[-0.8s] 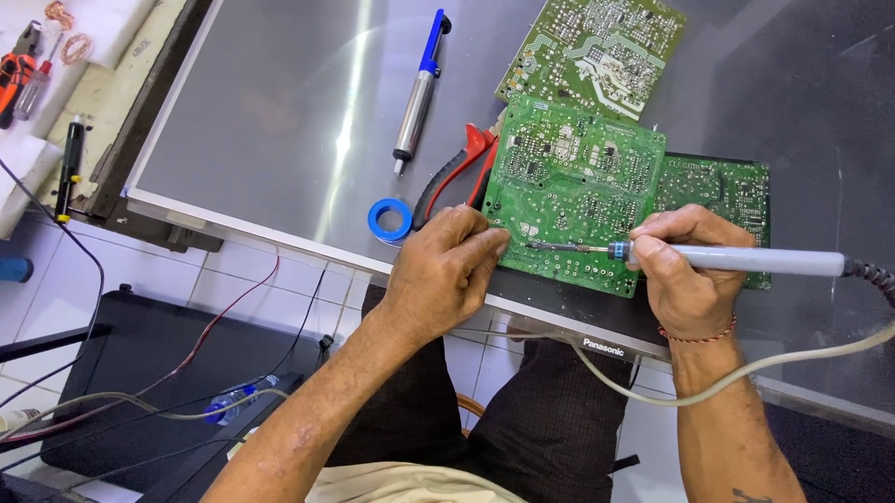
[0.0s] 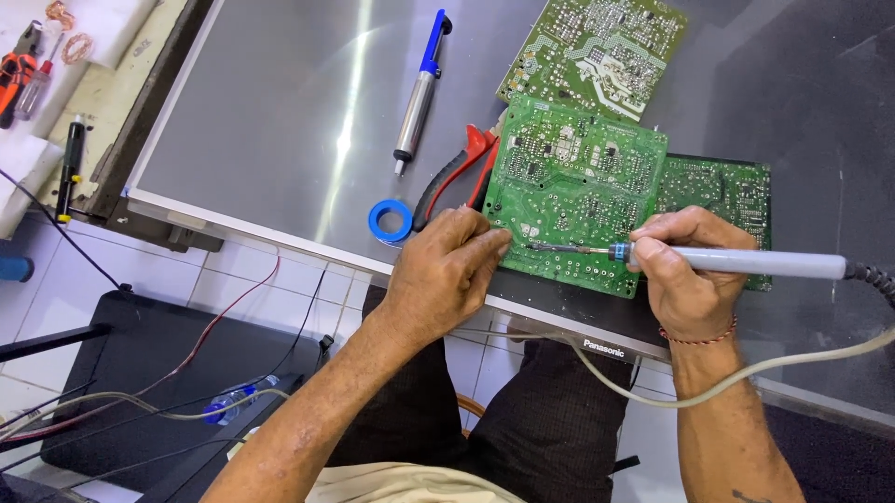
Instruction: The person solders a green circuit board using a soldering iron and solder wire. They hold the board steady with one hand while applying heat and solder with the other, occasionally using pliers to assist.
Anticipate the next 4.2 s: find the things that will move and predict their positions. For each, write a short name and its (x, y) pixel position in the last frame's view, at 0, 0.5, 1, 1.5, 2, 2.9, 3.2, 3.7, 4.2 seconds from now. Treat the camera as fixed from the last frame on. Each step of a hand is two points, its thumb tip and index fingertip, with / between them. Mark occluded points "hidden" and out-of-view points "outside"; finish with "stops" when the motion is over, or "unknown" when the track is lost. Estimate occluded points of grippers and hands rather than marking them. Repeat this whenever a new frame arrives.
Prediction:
grey-handled soldering iron: (706, 260) (705, 258) (707, 260) (715, 257) (713, 258) (687, 255) stops
thin solder wire: (516, 243) (516, 243) (516, 243) (509, 229) (470, 217) (489, 242) stops
left hand: (504, 247)/(503, 233) (503, 247)/(505, 231) (504, 247)/(506, 230) (495, 238)/(498, 226) (462, 234)/(466, 213) (477, 240)/(476, 233) stops

